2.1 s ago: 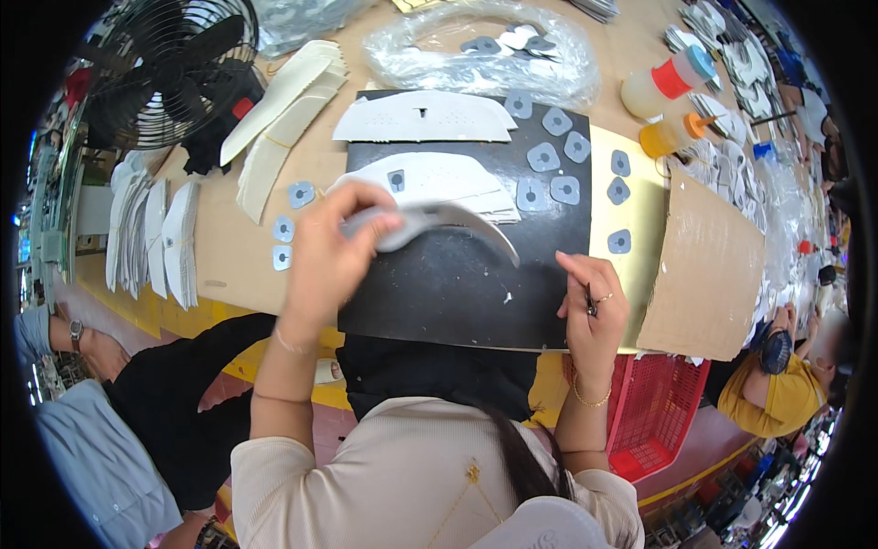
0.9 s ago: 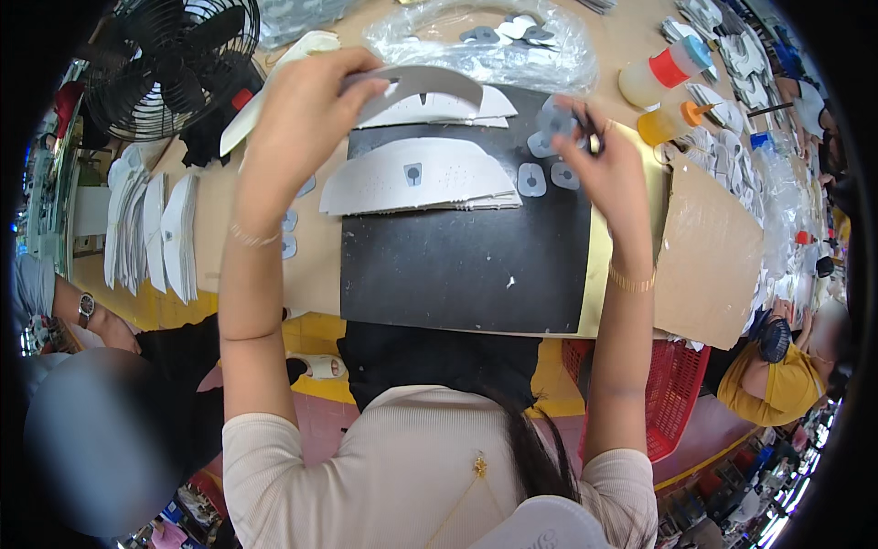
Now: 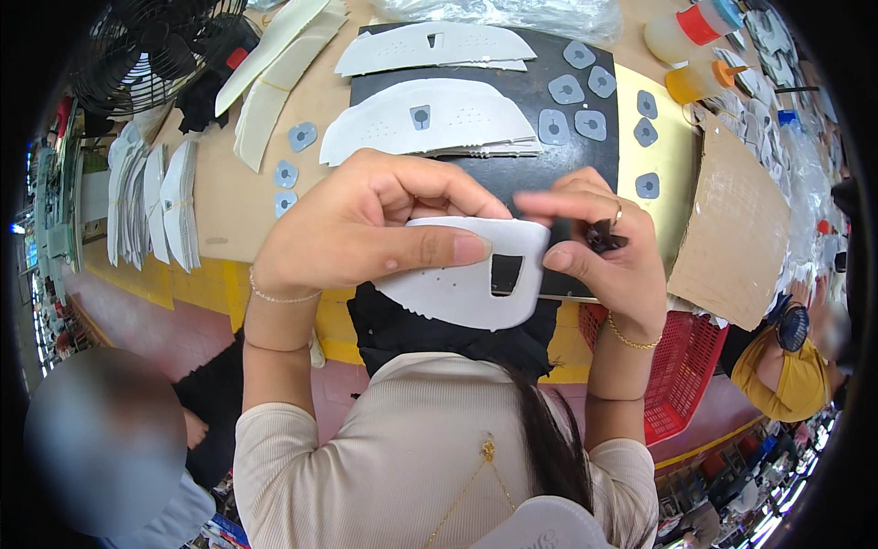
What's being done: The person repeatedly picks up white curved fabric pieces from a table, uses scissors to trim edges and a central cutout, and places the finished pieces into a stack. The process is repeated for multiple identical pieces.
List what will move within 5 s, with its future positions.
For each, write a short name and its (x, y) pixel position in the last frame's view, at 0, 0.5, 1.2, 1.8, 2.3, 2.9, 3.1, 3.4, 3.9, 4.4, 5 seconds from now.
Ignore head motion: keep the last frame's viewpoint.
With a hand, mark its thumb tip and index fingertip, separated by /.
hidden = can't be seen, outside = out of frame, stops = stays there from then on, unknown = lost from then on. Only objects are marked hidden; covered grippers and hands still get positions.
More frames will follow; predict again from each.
dark thread snips: (602, 236) (668, 248) (591, 358) (607, 283) (570, 289) (573, 295) (601, 278) (578, 279) (567, 297) (567, 306) (567, 310)
white curved fabric piece: (497, 272) (525, 267) (536, 200) (524, 258) (512, 284) (515, 296) (527, 287) (518, 296) (512, 310) (515, 318) (516, 323)
left hand: (480, 246)/(502, 219) (484, 275)/(514, 220) (489, 238)/(510, 219) (511, 280)/(515, 249) (500, 313)/(509, 294) (504, 328)/(512, 305) (503, 316)/(518, 294) (498, 308)/(515, 293) (483, 315)/(500, 317) (495, 326)/(502, 326) (484, 325)/(472, 336)
right hand: (535, 257)/(529, 203) (581, 257)/(586, 241) (536, 264)/(563, 248) (553, 326)/(610, 244) (545, 318)/(566, 267) (545, 314)/(571, 281) (566, 299)/(595, 257) (557, 308)/(576, 257) (552, 320)/(567, 284) (551, 331)/(565, 285) (550, 335)/(564, 292)

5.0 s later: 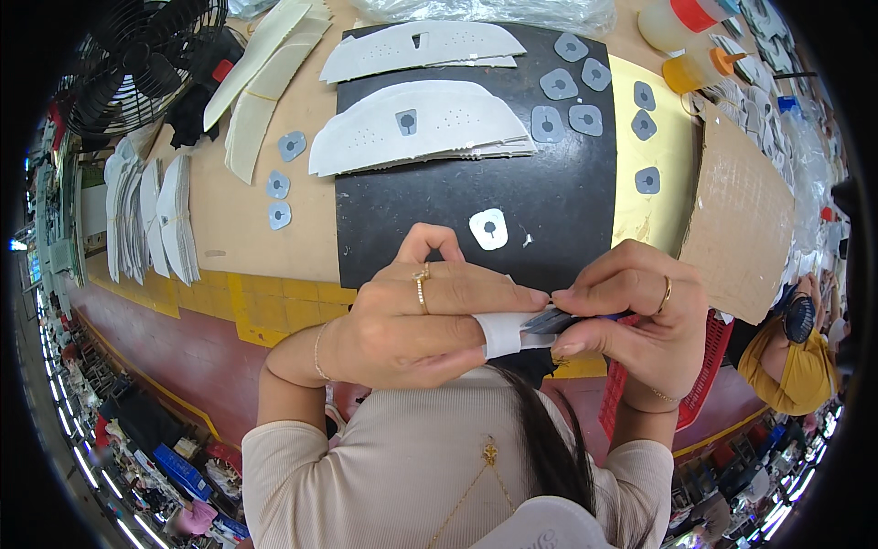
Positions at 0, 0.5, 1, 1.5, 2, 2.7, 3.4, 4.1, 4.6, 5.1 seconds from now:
dark thread snips: (562, 320) (629, 299) (589, 302) (548, 263) (548, 270) (592, 232) stops
white curved fabric piece: (512, 332) (513, 265) (501, 309) (495, 287) (496, 284) (498, 241) stops
left hand: (479, 335)/(467, 347) (495, 299)/(502, 267) (467, 317)/(471, 301) (463, 288)/(457, 278) (463, 279)/(456, 270) (459, 234)/(443, 214) stops
right hand: (546, 345)/(559, 301) (532, 353)/(594, 253) (543, 307)/(537, 284) (517, 288)/(520, 237) (515, 290)/(523, 250) (548, 239)/(563, 229) (548, 239)/(565, 227) unknown

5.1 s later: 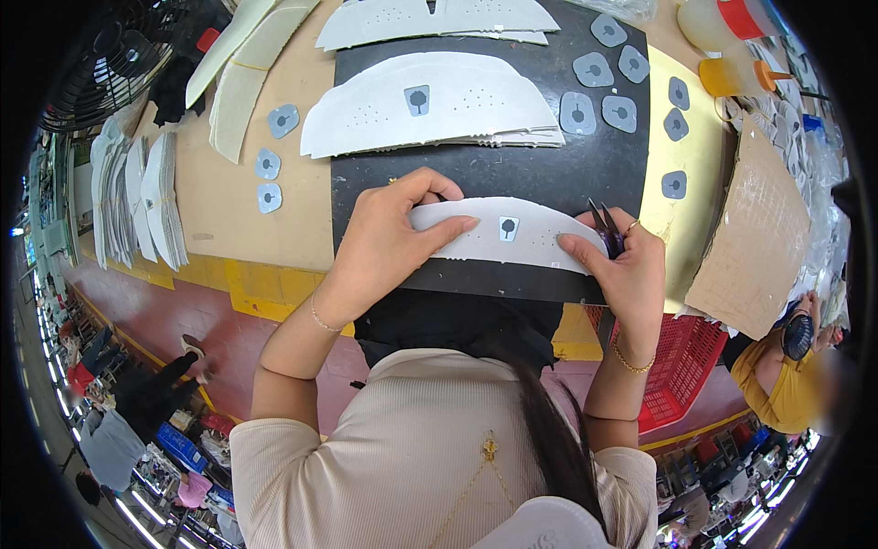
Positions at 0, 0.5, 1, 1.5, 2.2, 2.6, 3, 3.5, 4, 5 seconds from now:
dark thread snips: (608, 232) (606, 232) (571, 252) (520, 282) (525, 272) (621, 209) (658, 209) (640, 220) (644, 232) (630, 283)
white curved fabric piece: (508, 229) (509, 229) (508, 229) (510, 229) (510, 228) (519, 248) (411, 90) stops
white curved fabric piece: (435, 11) (435, 11) (435, 11) (435, 11) (435, 11) (435, 11) (435, 11) (438, 12) (435, 10) (509, 286)
small grey logo patch: (508, 228) (508, 228) (508, 228) (508, 227) (508, 228) (517, 245) (411, 89) stops
left hand: (470, 223)/(453, 198) (469, 221)/(454, 198) (460, 230)/(468, 207) (461, 259)/(486, 230) (464, 271)/(494, 240) (480, 246)/(470, 228) (380, 55)/(358, 31) (419, 30)/(406, 4) (407, 20)/outside (476, 264)/(484, 263)
right hand: (564, 236)/(582, 224) (564, 235)/(580, 223) (567, 255)/(562, 216) (549, 274)/(527, 232) (540, 255)/(514, 215) (594, 192)/(586, 149) (634, 180)/(627, 144) (621, 192)/(611, 160) (628, 205)/(619, 176) (583, 301)/(624, 239)

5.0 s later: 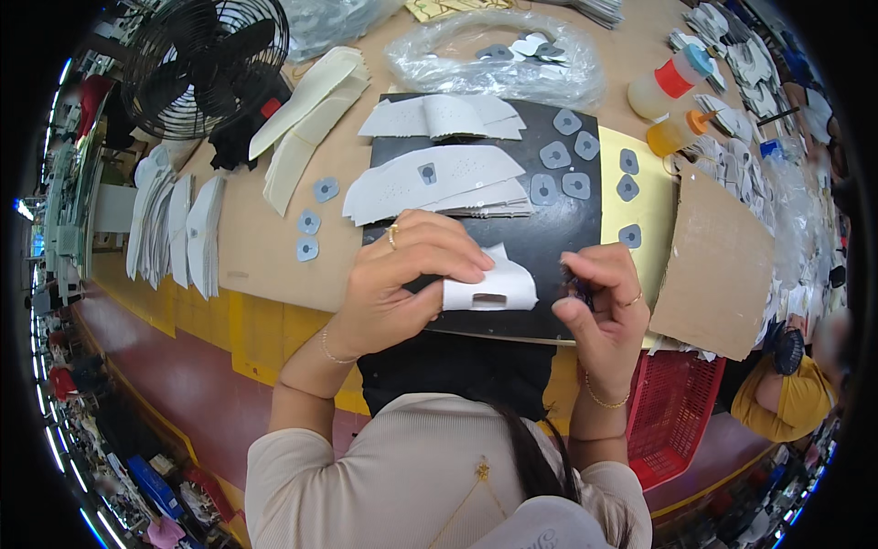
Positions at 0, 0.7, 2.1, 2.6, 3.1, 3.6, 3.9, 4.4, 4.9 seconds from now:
dark thread snips: (576, 287) (526, 323) (564, 313) (541, 311) stops
white curved fabric piece: (490, 291) (499, 318) (513, 301) (514, 291) (511, 303) stops
left hand: (468, 284)/(473, 276) (457, 307)/(491, 303) (463, 305)/(494, 288) (490, 289)/(507, 229) (497, 329)/(495, 227) (497, 336)/(482, 223) (496, 336)/(479, 223) (495, 334)/(480, 222) (497, 334)/(486, 224)
right hand: (544, 305)/(566, 257) (526, 342)/(536, 302) (551, 332)/(565, 298) (540, 328)/(546, 293) (539, 341)/(548, 291) (539, 337)/(547, 297) (538, 338)/(548, 299) (536, 340)/(550, 294) (534, 345)/(551, 299)

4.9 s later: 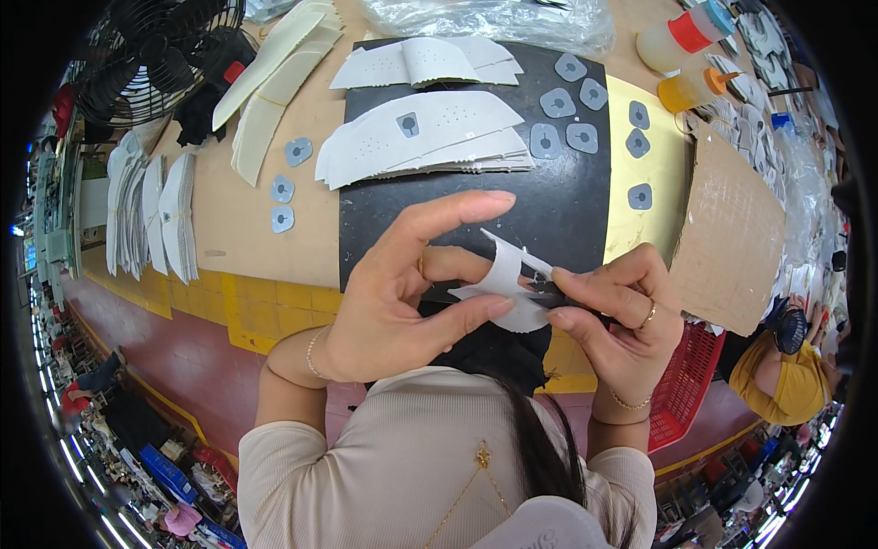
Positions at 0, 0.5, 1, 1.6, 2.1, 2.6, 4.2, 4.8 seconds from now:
dark thread snips: (549, 292) (615, 278) (570, 325) (659, 276) (601, 298) (560, 338) (591, 263) (590, 253)
white curved fabric piece: (514, 279) (522, 279) (496, 259) (558, 287) (508, 306) (498, 331) (494, 267) (492, 250)
small grey logo patch: (545, 141) (545, 141) (545, 141) (545, 141) (545, 141) (546, 148) (493, 249) (493, 249)
left hand: (495, 314)/(479, 185) (487, 308)/(494, 201) (479, 301)/(494, 252) (508, 293)/(511, 275) (476, 256)/(475, 232) (534, 146)/(551, 128) (451, 262)/(439, 234) (454, 243)/(443, 229)
right hand: (538, 326)/(559, 273) (572, 309)/(610, 255) (523, 308)/(533, 263) (622, 280)/(600, 265) (556, 298)/(547, 289) (534, 337)/(523, 325) (544, 268)/(551, 257) (548, 253)/(556, 254)

